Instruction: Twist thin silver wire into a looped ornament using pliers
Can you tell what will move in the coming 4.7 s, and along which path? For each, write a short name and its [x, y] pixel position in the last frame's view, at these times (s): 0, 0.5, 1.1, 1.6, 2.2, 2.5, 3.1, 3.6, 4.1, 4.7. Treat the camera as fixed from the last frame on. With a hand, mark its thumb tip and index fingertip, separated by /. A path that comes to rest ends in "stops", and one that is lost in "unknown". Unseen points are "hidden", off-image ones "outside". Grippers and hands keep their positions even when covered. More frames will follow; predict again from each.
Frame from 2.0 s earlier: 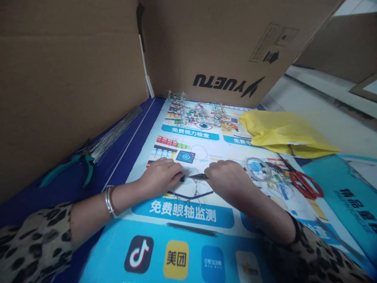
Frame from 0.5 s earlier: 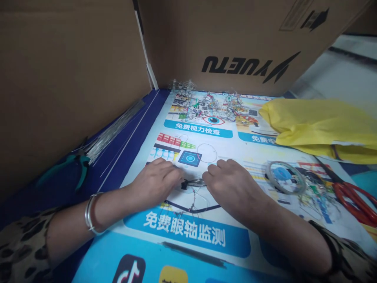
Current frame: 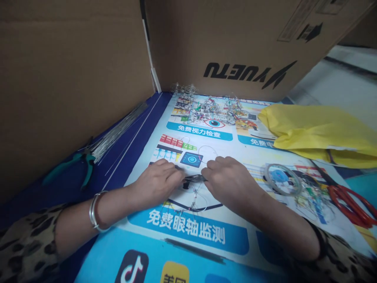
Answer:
dark-tipped pliers with yellow handles: [198, 178] [194, 178] [192, 179] [192, 179] [192, 180] [194, 178] [196, 177] [190, 180] stops
looped silver wire ornament: [192, 197] [190, 195] [189, 196] [188, 197] [189, 198] [170, 191] stops
left hand: [180, 180]/[181, 180] [178, 179]/[179, 178] [178, 179]/[177, 178] [177, 181]/[178, 181] [179, 182]/[180, 182] [174, 173]/[173, 174] [173, 175]/[174, 177] [174, 178]/[174, 177] [174, 178]/[178, 177] [173, 176]/[173, 178]
right hand: [208, 177]/[209, 181] [201, 175]/[203, 179] [202, 177]/[202, 182] [202, 177]/[202, 182] [204, 178]/[202, 182] [204, 176]/[203, 179] [199, 184]/[204, 178] [192, 186]/[202, 183] stops

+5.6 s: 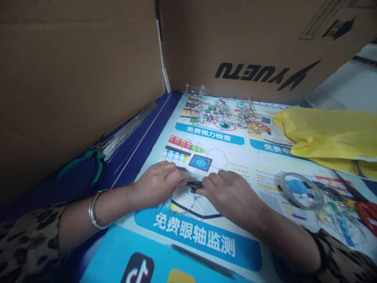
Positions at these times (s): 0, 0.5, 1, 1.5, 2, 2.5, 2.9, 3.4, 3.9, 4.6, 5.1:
dark-tipped pliers with yellow handles: [197, 185] [197, 184] [197, 185] [200, 182] [200, 183] [198, 183] [197, 184] [198, 183] [198, 188] [203, 173] [211, 174]
looped silver wire ornament: [178, 197] [178, 197] [178, 199] [180, 189] [176, 186] [177, 188] [178, 192] [178, 193] [180, 198] [181, 182] [172, 165]
left hand: [184, 181]/[181, 181] [182, 183]/[185, 181] [181, 183]/[183, 183] [181, 173]/[181, 177] [179, 169]/[180, 174] [182, 173]/[182, 177] [182, 177]/[182, 179] [184, 176]/[183, 179] [186, 186]/[185, 189] [181, 168]/[180, 170] [166, 156]/[171, 154]
right hand: [200, 191]/[209, 191] [198, 190]/[209, 190] [198, 192]/[209, 190] [201, 188]/[210, 187] [200, 187]/[208, 187] [198, 189]/[208, 189] [198, 189]/[208, 189] [198, 189]/[207, 187] [197, 195]/[208, 190] [202, 177]/[211, 176] [206, 178]/[211, 172]

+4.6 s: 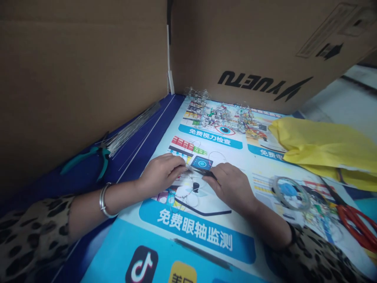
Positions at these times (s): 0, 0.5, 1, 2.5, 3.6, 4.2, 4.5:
dark-tipped pliers with yellow handles: [205, 173] [212, 174] [201, 184] [181, 218] [181, 220] [190, 206] [203, 178]
looped silver wire ornament: [185, 181] [177, 165] [180, 181] [176, 181] [181, 177] [175, 175] [182, 184]
left hand: [186, 167]/[184, 169] [172, 155]/[176, 154] [175, 178]/[186, 170] [170, 169]/[170, 173] [179, 165]/[177, 166] [167, 162]/[170, 161] [171, 197]/[183, 185]
right hand: [204, 177]/[212, 176] [207, 178]/[212, 173] [203, 190]/[205, 183] [183, 229]/[182, 209] [184, 231]/[182, 208] [192, 216]/[192, 198] [205, 184]/[205, 174]

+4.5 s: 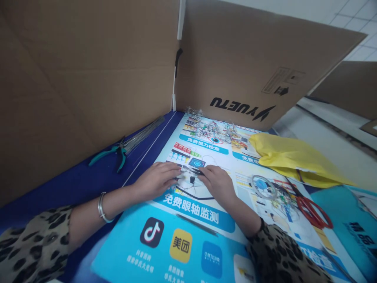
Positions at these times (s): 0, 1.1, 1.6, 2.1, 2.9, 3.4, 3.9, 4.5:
dark-tipped pliers with yellow handles: [199, 172] [215, 162] [225, 154] [224, 155] [224, 157] [219, 158] [222, 161] [222, 167]
looped silver wire ornament: [183, 173] [184, 174] [184, 165] [184, 158] [191, 152] [190, 147] [205, 152] [209, 165]
left hand: [175, 181]/[184, 174] [176, 189]/[183, 173] unknown
right hand: [200, 176]/[199, 169] [215, 164]/[212, 162] [223, 154]/[219, 156] [221, 156]/[216, 159] [221, 157]/[214, 161] [214, 161]/[211, 163] [217, 162]/[213, 160] [214, 167]/[211, 169]

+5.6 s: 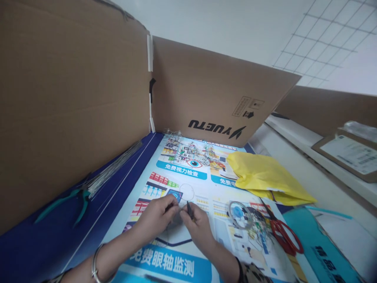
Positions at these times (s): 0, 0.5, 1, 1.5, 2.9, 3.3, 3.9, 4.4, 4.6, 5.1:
dark-tipped pliers with yellow handles: [190, 211] [187, 214] [183, 204] [181, 200] [182, 203] [182, 205] stops
looped silver wire ornament: [181, 207] [181, 207] [167, 196] [168, 194] [169, 199] stops
left hand: [178, 207]/[176, 213] [178, 207]/[180, 212] [170, 178]/[167, 185] [169, 182]/[166, 188] [169, 187]/[167, 192] [173, 189]/[168, 194] stops
right hand: [183, 212]/[184, 218] [180, 215]/[184, 222] [182, 206]/[182, 202] [181, 200]/[183, 193] [185, 199]/[183, 195] [187, 200]/[184, 197] [186, 203]/[183, 198] [184, 206]/[183, 199] stops

